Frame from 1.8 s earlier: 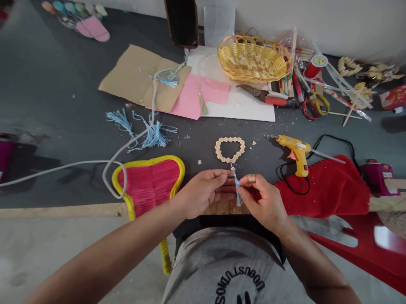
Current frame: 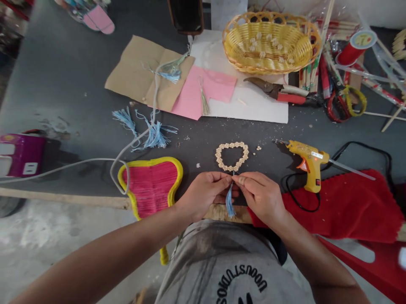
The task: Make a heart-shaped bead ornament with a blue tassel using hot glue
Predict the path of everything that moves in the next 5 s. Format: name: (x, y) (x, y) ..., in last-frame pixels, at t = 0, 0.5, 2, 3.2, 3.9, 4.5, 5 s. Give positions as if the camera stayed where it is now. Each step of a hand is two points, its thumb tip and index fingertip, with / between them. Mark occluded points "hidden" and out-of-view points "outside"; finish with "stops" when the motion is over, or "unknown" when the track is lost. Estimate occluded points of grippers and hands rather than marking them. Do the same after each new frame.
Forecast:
yellow hot glue gun: (310, 160) (310, 160) (310, 160) (310, 160) (310, 160) (315, 156) (337, 168)
left hand: (237, 178)/(237, 184) (235, 183)/(234, 184) (225, 213)/(223, 211) (224, 170)/(229, 165) (214, 225)/(226, 211) (259, 149)/(255, 152) (260, 149)/(258, 152)
right hand: (240, 182)/(231, 181) (255, 181)/(245, 172) (237, 170)/(236, 165) (232, 170)/(230, 167) (254, 208)/(248, 200) (314, 169)/(318, 166) (328, 180)/(329, 171)

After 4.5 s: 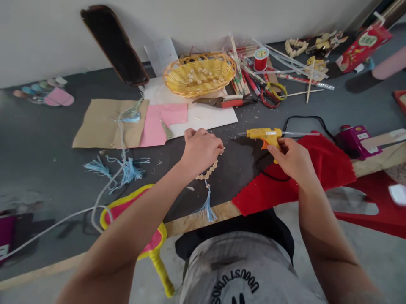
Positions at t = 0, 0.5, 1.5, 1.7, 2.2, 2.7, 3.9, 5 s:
heart-shaped bead ornament with blue tassel: (206, 177) (206, 177) (206, 177) (206, 177) (206, 177) (206, 177) (205, 177) (197, 175)
yellow hot glue gun: (266, 138) (275, 139) (256, 160) (256, 161) (255, 162) (272, 148) (267, 145) (267, 145)
small cream bead: (224, 148) (224, 147) (211, 153) (211, 154) (211, 155) (190, 169) (191, 189) hidden
left hand: (222, 149)/(221, 153) (221, 148)/(221, 151) (212, 153)/(212, 155) (212, 153)/(212, 156) (213, 154)/(212, 156) (192, 167)/(193, 171) (191, 188)/(193, 195) (195, 190)/(196, 189)
right hand: (268, 147)/(274, 145) (274, 150)/(275, 144) (255, 173)/(249, 179) (254, 174)/(248, 180) (253, 176)/(248, 179) (274, 150)/(268, 153) (214, 190)/(214, 192) (201, 168)/(200, 169)

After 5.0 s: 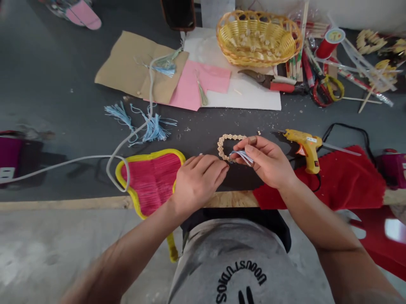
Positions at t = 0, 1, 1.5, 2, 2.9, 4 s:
heart-shaped bead ornament with blue tassel: (231, 153) (230, 153) (229, 152) (228, 153) (225, 154) (221, 153)
left hand: (225, 168)/(225, 168) (229, 164)/(228, 165) (230, 160)/(228, 163) (231, 161)/(229, 162) (227, 165)/(226, 154) (229, 162)/(226, 161)
right hand: (245, 146)/(241, 147) (236, 146)/(235, 147) (241, 142)/(241, 146) (243, 145)/(243, 148) (241, 149)/(245, 151) (238, 151)/(240, 152)

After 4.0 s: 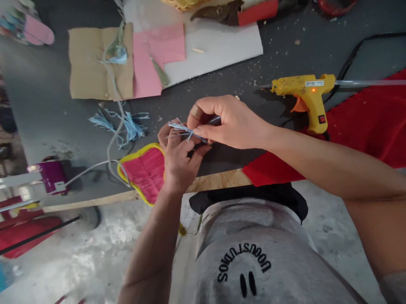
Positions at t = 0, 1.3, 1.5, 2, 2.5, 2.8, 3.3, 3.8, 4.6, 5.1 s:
heart-shaped bead ornament with blue tassel: (198, 136) (195, 143) (211, 138) stops
yellow hot glue gun: (307, 93) (307, 93) (307, 93) (307, 93) (307, 93) (307, 93) (307, 93) (304, 91) (347, 89) (295, 126)
small cream bead: (237, 97) (237, 97) (237, 97) (237, 97) (237, 97) (237, 97) (237, 97) (238, 96) (238, 94) (221, 107)
left hand: (207, 144)/(205, 143) (207, 153)/(204, 145) (205, 164)/(209, 164) (199, 185)/(218, 184) (200, 182)/(214, 178) (196, 174)/(214, 168) (191, 169)/(202, 171) (215, 72)/(226, 83) (237, 89)/(235, 96) (219, 99)/(220, 109)
right hand: (196, 130)/(195, 132) (199, 142)/(195, 147) (217, 179)/(212, 181) (243, 176)/(238, 177) (229, 157)/(219, 143) (230, 161)/(223, 157) (273, 143)/(262, 162) (298, 109)/(315, 103) (316, 119)/(310, 109) (283, 150)/(271, 149)

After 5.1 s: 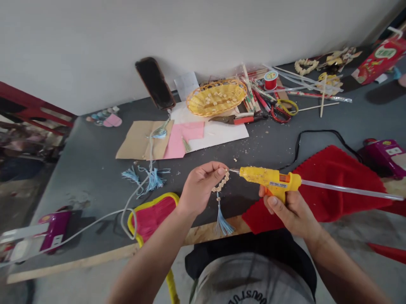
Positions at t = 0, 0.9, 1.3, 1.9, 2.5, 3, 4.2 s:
yellow hot glue gun: (271, 181) (269, 183) (269, 182) (278, 165) stops
small cream bead: (227, 170) (226, 173) (227, 173) (208, 187) (216, 202) stops
left hand: (228, 169)/(227, 171) (226, 171)/(226, 174) (225, 171)/(226, 174) (207, 188)/(208, 191) (210, 202)/(212, 204) (212, 199)/(214, 202) (213, 200)/(215, 200)
right hand: (268, 197)/(261, 196) (264, 201)/(261, 204) (263, 201)/(260, 203) (281, 171)/(278, 175) (222, 226)/(232, 221) (228, 215)/(233, 220) (227, 205)/(223, 198)

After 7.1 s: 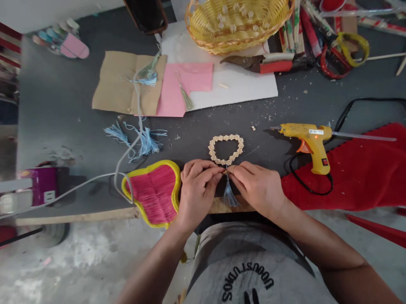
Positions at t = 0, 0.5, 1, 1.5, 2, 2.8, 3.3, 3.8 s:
yellow hot glue gun: (310, 139) (310, 139) (310, 139) (310, 139) (310, 139) (310, 139) (313, 133) (328, 137)
left hand: (219, 173)/(224, 171) (219, 172)/(223, 172) (218, 173)/(224, 170) (204, 184)/(213, 178) (199, 204)/(207, 206) (188, 182)/(189, 197) (240, 115)/(248, 117) (258, 125)/(256, 129)
right hand: (232, 174)/(230, 173) (232, 175)/(230, 173) (232, 174)/(230, 172) (232, 176)/(230, 173) (240, 185)/(234, 181) (316, 157)/(315, 152) (318, 144)/(321, 140) (327, 150)/(329, 148)

